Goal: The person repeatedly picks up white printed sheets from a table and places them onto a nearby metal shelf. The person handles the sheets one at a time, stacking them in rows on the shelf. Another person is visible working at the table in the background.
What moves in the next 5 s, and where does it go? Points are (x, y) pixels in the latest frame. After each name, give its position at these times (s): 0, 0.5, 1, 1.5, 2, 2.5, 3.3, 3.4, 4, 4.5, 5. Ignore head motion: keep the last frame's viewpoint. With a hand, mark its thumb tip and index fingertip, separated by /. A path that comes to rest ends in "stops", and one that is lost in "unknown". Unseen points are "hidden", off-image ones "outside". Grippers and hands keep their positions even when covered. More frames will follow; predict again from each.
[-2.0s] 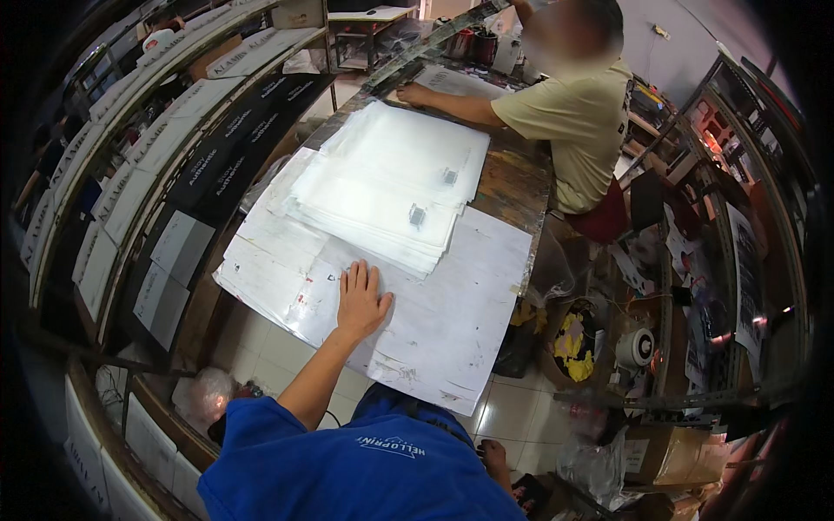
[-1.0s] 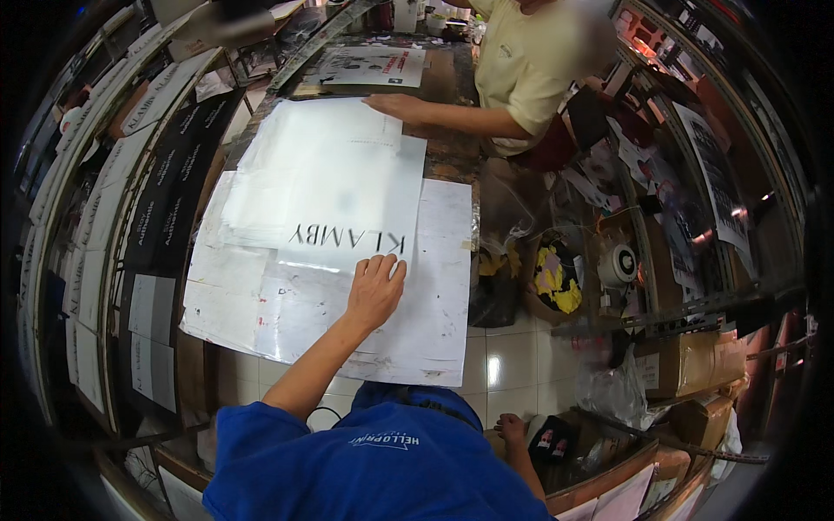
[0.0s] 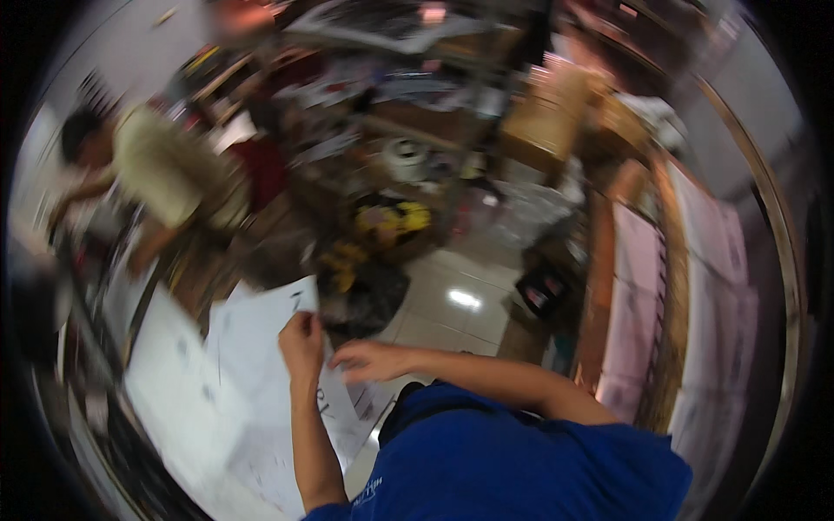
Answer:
white KLAMBY printed sheet: (280, 365) (518, 228) (699, 210) (706, 226) stops
white KLAMBY printed sheet: hidden hidden hidden hidden hidden hidden (103, 332) (103, 332) (103, 332) (202, 405) (277, 380)
left hand: (314, 318)/(313, 317) (386, 224)/(384, 229) (429, 301)/(424, 302) (448, 284)/(441, 283) (445, 286)/(438, 284) (412, 313)/(404, 310) (306, 436)/(285, 439) (306, 436)/(285, 439) (281, 421)/(258, 419) (260, 407)/(257, 405) (301, 329)/(298, 330)
right hand: (347, 379)/(335, 367) (560, 188)/(554, 183) (737, 237)/(735, 235) (746, 266)/(746, 267) (743, 260)/(744, 262) (666, 140)/(660, 137) (442, 327)/(442, 327) (443, 325)/(443, 326) (465, 329)/(465, 329) (476, 330)/(477, 331) (360, 363)/(348, 355)

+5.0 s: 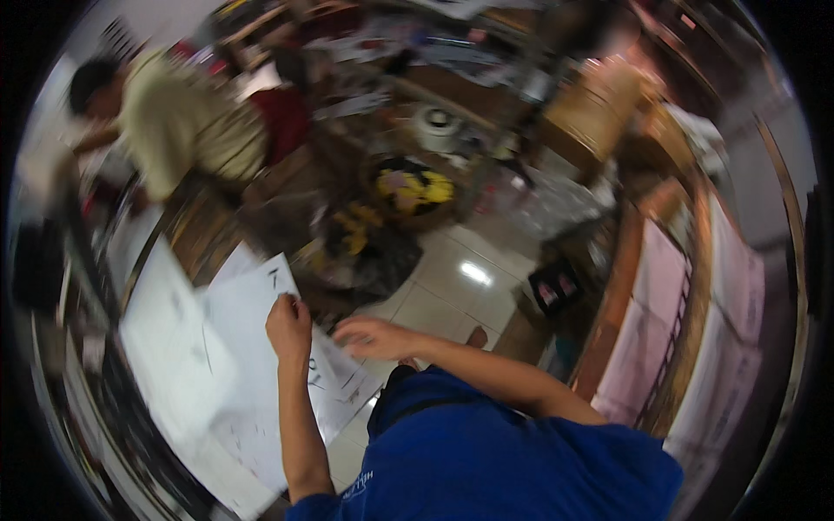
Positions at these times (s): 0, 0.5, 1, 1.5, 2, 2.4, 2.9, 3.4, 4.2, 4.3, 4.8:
white KLAMBY printed sheet: (267, 352) (529, 246) (641, 291) (662, 312) (658, 311) (661, 286) stops
white KLAMBY printed sheet: hidden hidden hidden hidden hidden hidden hidden (104, 276) (104, 276) (104, 276) (193, 336)
left hand: (299, 302)/(296, 303) (380, 272)/(373, 265) (448, 348)/(444, 344) (439, 354)/(434, 355) (445, 350)/(440, 349) (453, 328)/(450, 323) (294, 368)/(285, 361) (272, 390)/(251, 383) (255, 391)/(242, 384) (252, 387)/(237, 380) (255, 364)/(251, 358)
right hand: (354, 346)/(344, 336) (563, 262)/(557, 257) (685, 311)/(684, 309) (704, 326)/(704, 324) (704, 318)/(705, 316) (609, 262)/(608, 257) (466, 358)/(465, 362) (476, 362)/(473, 359) (469, 380)/(468, 377) (467, 382)/(466, 382) (471, 387)/(469, 387)

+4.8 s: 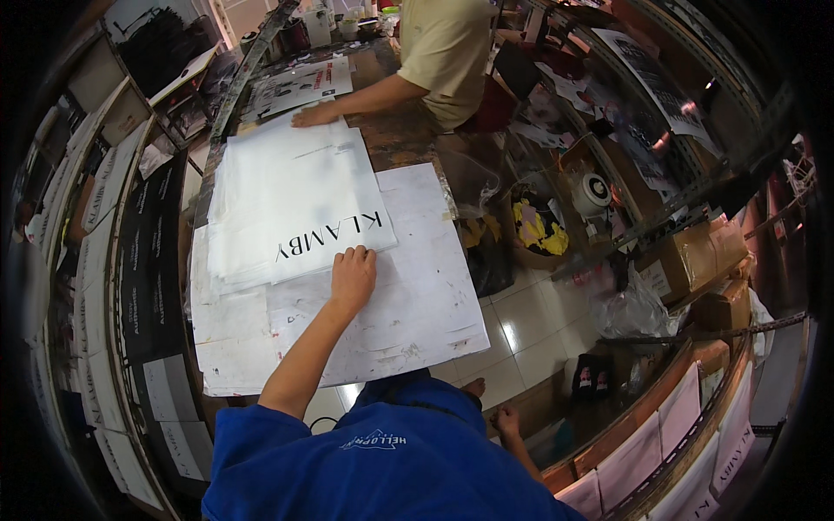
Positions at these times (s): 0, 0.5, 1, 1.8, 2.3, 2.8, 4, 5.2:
white KLAMBY printed sheet: (319, 202) (336, 231) (487, 301) (606, 468) (608, 485) (631, 461) stops
white KLAMBY printed sheet: hidden hidden hidden hidden hidden hidden (255, 98) (319, 200)
left hand: (371, 265)/(371, 257) (400, 254)/(395, 252) (529, 291)/(526, 285) (455, 291)/(430, 277) (468, 288)/(444, 272) (452, 288)/(430, 274) (315, 309)/(300, 283) (324, 289)/(324, 271)
right hand: (499, 408)/(496, 408) (504, 354)/(503, 345) (527, 355)/(526, 346) (624, 514)/(625, 513) outside (642, 482)/(648, 478) (462, 435)/(458, 437) (450, 445)/(449, 447)

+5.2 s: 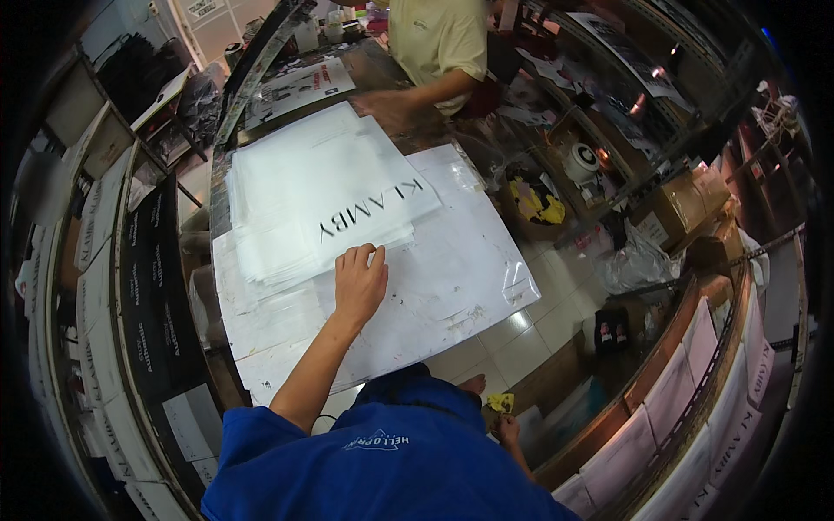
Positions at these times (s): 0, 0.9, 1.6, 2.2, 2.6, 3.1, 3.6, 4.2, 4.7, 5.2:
white KLAMBY printed sheet: (358, 185) (405, 242) (583, 408) (591, 480) (595, 486) (617, 456) stops
left hand: (382, 268)/(382, 250) (443, 315)/(439, 315) (458, 308)/(458, 295) (446, 291)/(428, 280) (434, 288)/(414, 279) (441, 291)/(429, 281) (420, 317)/(426, 302) (351, 329)/(348, 304) (353, 329)/(349, 305) (357, 304)/(355, 284)
right hand: (500, 416)/(499, 419) (473, 332)/(467, 320) (602, 473)/(606, 468) (625, 519)/(625, 520) outside (634, 476)/(642, 472) (493, 410)/(491, 408) (463, 432)/(461, 434) (450, 424)/(448, 424) (450, 437)/(448, 438)

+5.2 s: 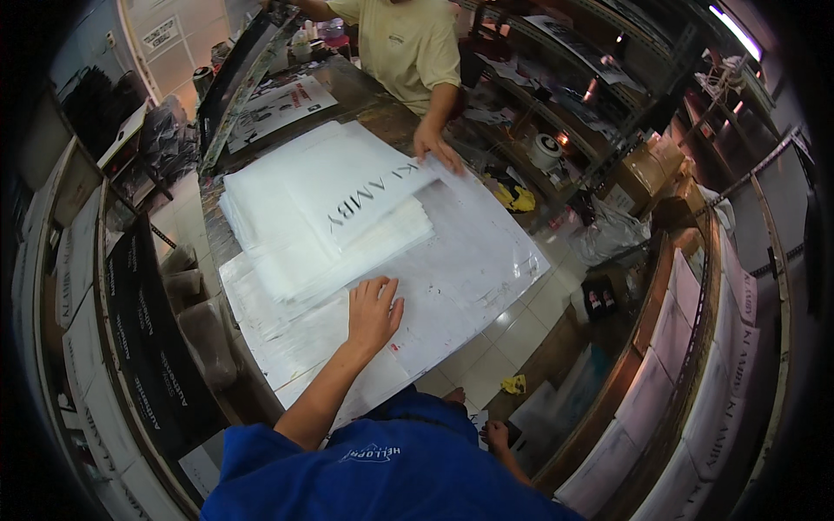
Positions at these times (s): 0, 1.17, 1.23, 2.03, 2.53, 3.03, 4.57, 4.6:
white KLAMBY printed sheet: (349, 186) (431, 298) (445, 310) (571, 484) (581, 501) (600, 471) stops
left hand: (400, 302)/(396, 282) (472, 384)/(475, 376) (482, 395)/(491, 384) (434, 339)/(423, 316) (441, 340)/(427, 316) (425, 341)/(416, 318) unknown
right hand: (488, 422)/(485, 424) (483, 369)/(478, 363) (493, 377)/(490, 371) outside/(614, 520) outside (638, 481)/(645, 477) (456, 453)/(455, 454) (456, 455)/(455, 455)

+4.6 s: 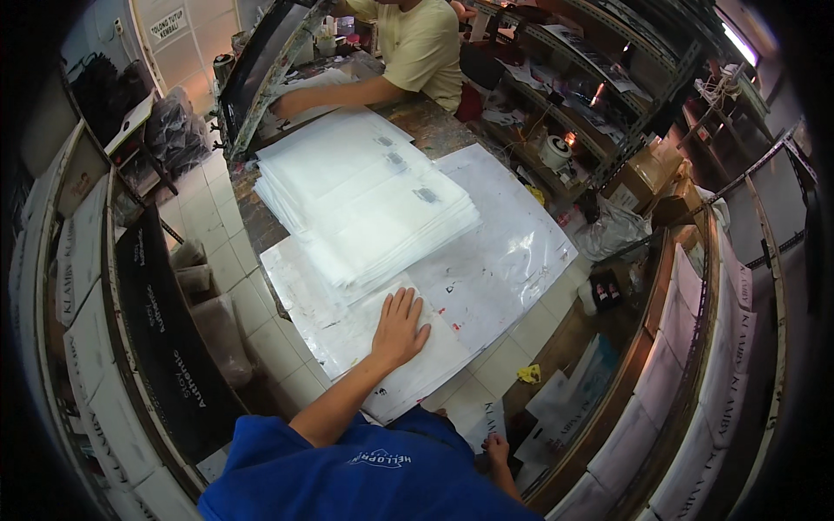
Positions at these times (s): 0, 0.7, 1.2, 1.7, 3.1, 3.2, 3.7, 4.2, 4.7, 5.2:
white KLAMBY printed sheet: (319, 89) (319, 89) (406, 185) (486, 290) outside outside (583, 508) stops
left hand: (427, 327)/(420, 300) (449, 285)/(451, 262) (450, 230)/(448, 229) (480, 368)/(488, 361) (443, 351)/(440, 322) (442, 352)/(443, 323) (433, 354)/(427, 326) (449, 361)/(453, 338) stops
right hand: (489, 437)/(488, 437) (483, 449)/(481, 449) (473, 464)/(470, 463) (508, 366)/(507, 354) outside outside (596, 485)/(600, 481) (476, 443)/(474, 442) (492, 433)/(490, 433) (477, 442)/(477, 439)

